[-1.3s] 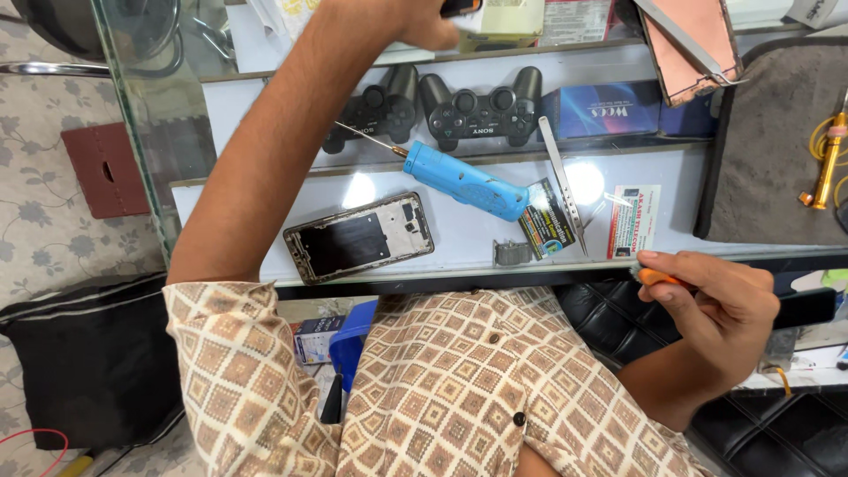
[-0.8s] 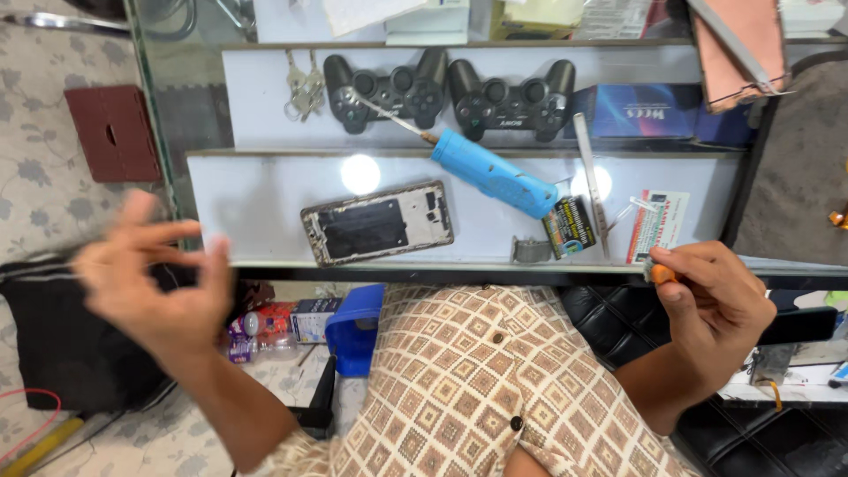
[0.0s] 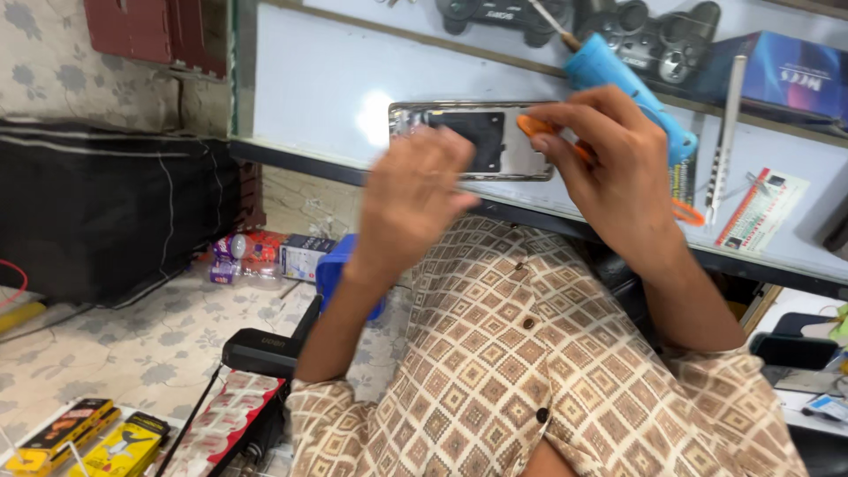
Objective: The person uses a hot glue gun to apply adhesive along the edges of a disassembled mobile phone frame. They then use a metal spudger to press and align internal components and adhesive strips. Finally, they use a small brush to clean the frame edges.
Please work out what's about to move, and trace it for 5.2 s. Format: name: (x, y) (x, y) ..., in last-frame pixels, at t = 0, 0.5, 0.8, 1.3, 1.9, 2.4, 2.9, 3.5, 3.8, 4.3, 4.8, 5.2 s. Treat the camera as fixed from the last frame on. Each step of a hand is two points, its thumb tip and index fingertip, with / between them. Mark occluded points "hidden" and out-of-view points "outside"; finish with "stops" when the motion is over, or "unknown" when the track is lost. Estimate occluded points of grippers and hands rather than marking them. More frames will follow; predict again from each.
disassembled phone frame: (473, 140) (474, 139) (475, 143) (488, 134) (474, 139) (510, 136) (527, 140) (532, 111) (533, 106) (550, 106) (577, 115) (576, 122)
orange toothbrush: (603, 167) (561, 106) (543, 97) (556, 95) (544, 95) (595, 96) (699, 154) (563, 143) (563, 148) (641, 131) (675, 205) (664, 165)
left hand: (483, 196)/(466, 130) (519, 187)/(520, 165) (523, 189)/(527, 170) (525, 182)/(525, 168) (531, 180)/(523, 181) (535, 181)/(537, 166) (535, 185)/(540, 167) (503, 177)/(456, 75) (508, 167)/(465, 79) (519, 167)/(478, 83) (526, 175)/(506, 83) (530, 175)/(531, 92)
right hand: (544, 141)/(544, 116) (468, 111)/(461, 97) (434, 104)/(427, 86) (472, 100)/(465, 88) (451, 118)/(443, 100) (515, 106)/(504, 93) (615, 109)/(613, 89) (494, 103)/(494, 69) (514, 119)/(512, 91) (565, 50)/(566, 23) (643, 176)/(659, 161) (625, 123)/(641, 107)

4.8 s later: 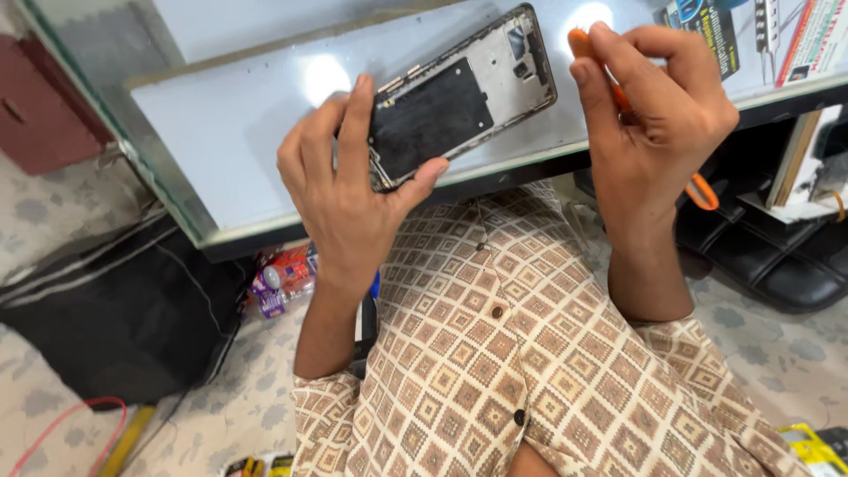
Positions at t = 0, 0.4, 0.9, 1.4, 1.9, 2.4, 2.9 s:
disassembled phone frame: (453, 101) (453, 104) (494, 91) (507, 76) (512, 81) (531, 77) (517, 122)
orange toothbrush: (639, 119) (602, 84) (653, 154) (665, 72) (686, 178) (664, 135) (558, 134)
left hand: (451, 165)/(366, 90) (457, 159)/(403, 79) (493, 157)/(447, 80) (496, 156)/(453, 78) (496, 149)/(429, 55) (516, 114)/(477, 99) (529, 182)/(524, 147)
right hand: (588, 97)/(598, 75) (534, 52)/(540, 28) (596, 68)/(602, 38) (600, 31)/(614, 7) (620, 109)/(630, 90) (663, 153)/(668, 118) (572, 144)/(545, 118)

